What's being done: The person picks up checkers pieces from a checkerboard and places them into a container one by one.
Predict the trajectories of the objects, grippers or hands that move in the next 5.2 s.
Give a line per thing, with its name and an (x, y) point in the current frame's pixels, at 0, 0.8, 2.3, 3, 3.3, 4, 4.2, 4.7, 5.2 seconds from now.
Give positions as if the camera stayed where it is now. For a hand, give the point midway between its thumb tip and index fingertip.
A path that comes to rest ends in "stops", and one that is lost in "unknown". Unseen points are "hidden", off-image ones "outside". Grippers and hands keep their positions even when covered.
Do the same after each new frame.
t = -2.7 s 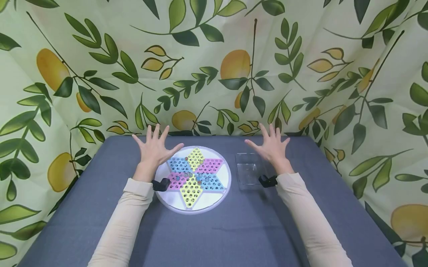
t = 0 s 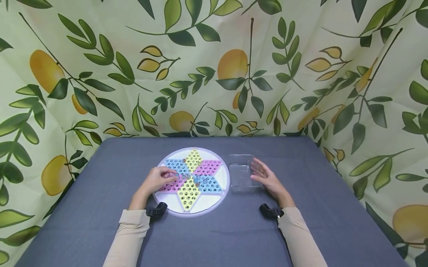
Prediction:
blue-green glass marble: (177, 177) (192, 165) (228, 173) (233, 177) (238, 179) (252, 185) stops
left hand: (178, 178) (193, 166) (231, 174) (236, 179) (236, 179) (225, 174) (221, 173) (207, 170) (194, 170)

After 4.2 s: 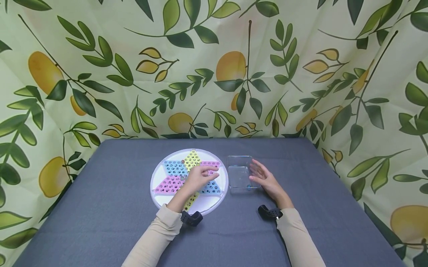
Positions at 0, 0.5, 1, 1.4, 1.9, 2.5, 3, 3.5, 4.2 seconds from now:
clear green glass marble: (182, 178) (182, 178) (182, 178) (182, 178) (182, 178) (182, 179) (183, 179) (183, 176) (191, 165)
left hand: (220, 174) (206, 172) (193, 171) (187, 174) (183, 179) (182, 181) (182, 181) (183, 178) (193, 165)

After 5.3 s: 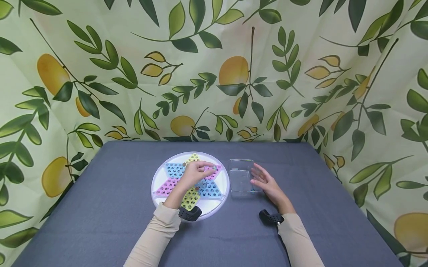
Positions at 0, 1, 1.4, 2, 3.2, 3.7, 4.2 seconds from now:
clear green glass marble: (215, 168) (229, 174) (232, 177) hidden (251, 189) stops
left hand: (216, 170) (231, 176) (235, 179) (236, 182) (222, 171) (214, 168) (204, 165)

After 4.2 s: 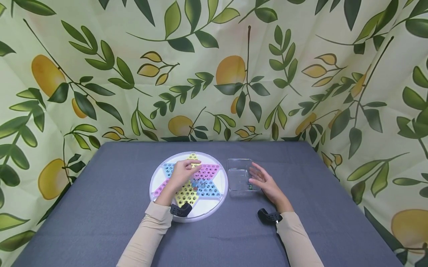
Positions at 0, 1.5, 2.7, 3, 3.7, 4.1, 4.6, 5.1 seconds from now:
red glass marble: (182, 164) (182, 164) (183, 164) (183, 164) (184, 164) (187, 163) (192, 162) (199, 163)
left hand: (202, 165) (186, 164) (183, 166) (183, 165) (184, 165) (188, 164) (193, 163) (202, 164)

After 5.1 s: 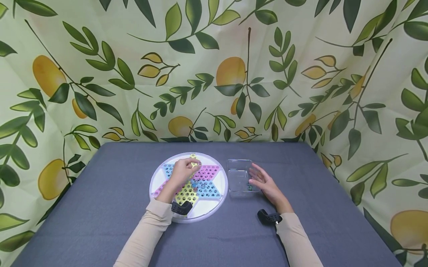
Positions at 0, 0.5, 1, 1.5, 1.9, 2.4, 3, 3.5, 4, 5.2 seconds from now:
red glass marble: (199, 164) (211, 169) (227, 175) (236, 183) (236, 186) (251, 185) stops
left hand: (202, 165) (214, 171) (230, 178) (239, 186) (240, 189) (237, 186) (228, 179) (215, 176) (204, 175) (187, 185)

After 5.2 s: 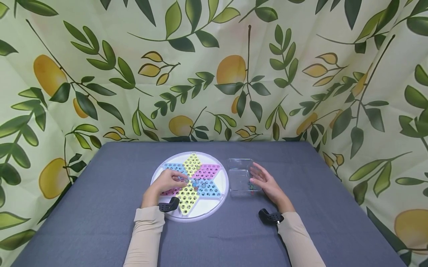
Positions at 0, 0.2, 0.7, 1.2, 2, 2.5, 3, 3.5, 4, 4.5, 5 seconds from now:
pale clear glass marble: (188, 180) (188, 180) (188, 180) (189, 177) (200, 171) (208, 171) (222, 174) (230, 179) (233, 184) (234, 185) (242, 187)
left hand: (188, 184) (188, 183) (188, 183) (188, 179) (202, 174) (209, 172) (224, 176) (232, 182) (236, 186) (236, 187) (232, 182)

